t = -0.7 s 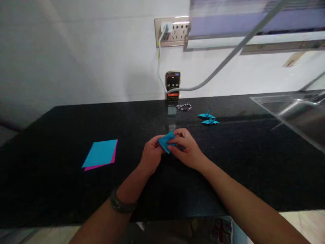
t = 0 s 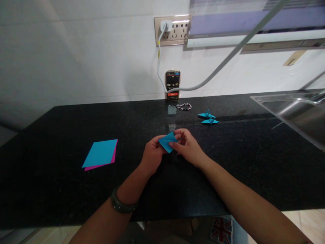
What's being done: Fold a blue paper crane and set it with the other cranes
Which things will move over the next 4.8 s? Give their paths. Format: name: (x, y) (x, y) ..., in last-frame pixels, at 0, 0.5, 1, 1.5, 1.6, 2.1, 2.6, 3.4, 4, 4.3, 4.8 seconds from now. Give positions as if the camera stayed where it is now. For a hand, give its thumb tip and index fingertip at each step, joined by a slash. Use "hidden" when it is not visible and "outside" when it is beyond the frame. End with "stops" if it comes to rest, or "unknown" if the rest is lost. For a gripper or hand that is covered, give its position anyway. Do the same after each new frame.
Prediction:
partly folded blue origami paper: (168, 142) (169, 140) (174, 141) (174, 144) (174, 144) (173, 147) (173, 149) (168, 142) (167, 143) (166, 144) (163, 144)
left hand: (171, 144)/(171, 138) (169, 144)/(171, 140) (166, 138)/(174, 143) (169, 140)/(174, 146) (168, 139)/(174, 145) (172, 142)/(176, 144) (173, 144)/(175, 145) (171, 144)/(167, 135) (167, 143)/(166, 136) (166, 144)/(167, 140) (165, 144)/(167, 141)
right hand: (170, 144)/(175, 134) (170, 145)/(171, 135) (174, 142)/(174, 143) (173, 148)/(169, 140) (173, 150)/(168, 139) (174, 141)/(172, 140) (177, 138)/(173, 137) (178, 139)/(176, 137) (173, 147)/(169, 144) (174, 146)/(171, 142) (173, 147)/(168, 145)

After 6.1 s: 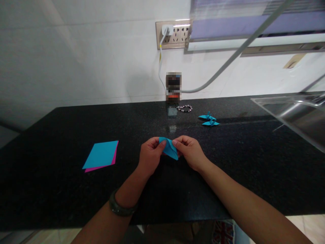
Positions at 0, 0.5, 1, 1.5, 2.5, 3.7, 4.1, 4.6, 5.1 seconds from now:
partly folded blue origami paper: (169, 148) (167, 150) (166, 151) (166, 151) (165, 154) (167, 152) (164, 150) stops
right hand: (173, 141)/(173, 145) (171, 148)/(168, 142) (172, 149)/(164, 147) (171, 150)/(164, 148) (170, 152)/(164, 151) (168, 149)/(174, 156) (168, 149)/(171, 156) (167, 150)/(170, 158) (166, 150)/(170, 157)

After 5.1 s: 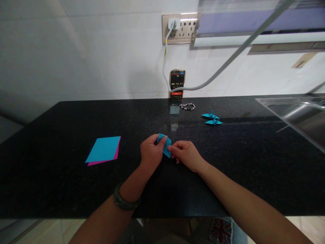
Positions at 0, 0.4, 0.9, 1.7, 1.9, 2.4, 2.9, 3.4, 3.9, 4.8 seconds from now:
partly folded blue origami paper: (166, 146) (165, 145) (165, 145) (163, 142) (164, 143) (168, 147) (170, 146) (173, 147) stops
left hand: (166, 138)/(166, 139) (166, 138)/(166, 139) (166, 138)/(166, 140) (164, 136)/(163, 139) (164, 136)/(163, 138) (169, 140)/(169, 141) (171, 139)/(170, 134) (175, 146)/(173, 138) (175, 147)/(173, 138) (174, 151)/(172, 138)
right hand: (169, 147)/(172, 154) (168, 147)/(171, 155) (168, 148)/(171, 154) (166, 154)/(171, 156) (166, 154)/(171, 156) (170, 147)/(175, 153) (174, 142)/(176, 148) (175, 141)/(175, 142) (174, 141)/(175, 142) (182, 132)/(180, 141)

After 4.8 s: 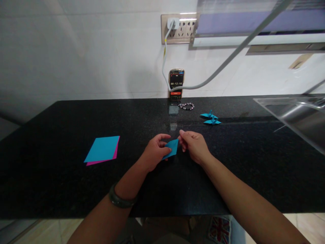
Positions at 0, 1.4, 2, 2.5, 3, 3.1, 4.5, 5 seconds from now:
left hand: (173, 150)/(172, 138) (170, 142)/(171, 140) (171, 140)/(170, 142) stops
right hand: (181, 131)/(179, 141) (176, 144)/(173, 145) (176, 136)/(174, 140) (173, 141)/(172, 143) (173, 143)/(173, 145) (173, 142)/(173, 145) (175, 142)/(173, 140) (178, 138)/(174, 137)

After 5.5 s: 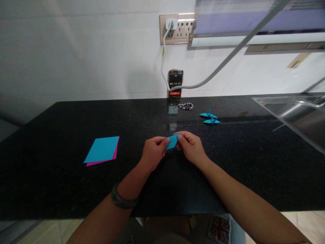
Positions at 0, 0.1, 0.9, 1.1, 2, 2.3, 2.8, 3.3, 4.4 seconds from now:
right hand: (179, 136)/(174, 136) (179, 136)/(174, 136) (181, 133)/(177, 135) (180, 132)/(175, 136) (173, 139)/(173, 140) (175, 138)/(175, 138) (175, 142)/(174, 141) stops

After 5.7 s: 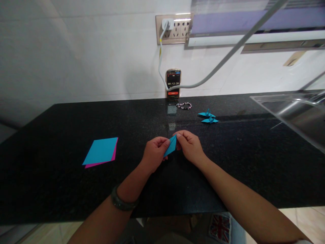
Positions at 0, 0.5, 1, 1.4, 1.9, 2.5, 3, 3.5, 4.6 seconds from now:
left hand: (171, 141)/(171, 144) (171, 141)/(170, 144) (172, 141)/(172, 144) (172, 142)/(172, 144) (173, 142)/(173, 145) (173, 143)/(172, 145) (172, 142)/(172, 144) (172, 142)/(172, 145) (162, 132)/(168, 140)
right hand: (177, 135)/(174, 137) (169, 141)/(171, 141) (171, 140)/(173, 138) (173, 141)/(172, 139) (173, 139)/(173, 140) (177, 135)/(173, 138) (177, 133)/(172, 138) (182, 129)/(174, 138) (174, 146)/(167, 144)

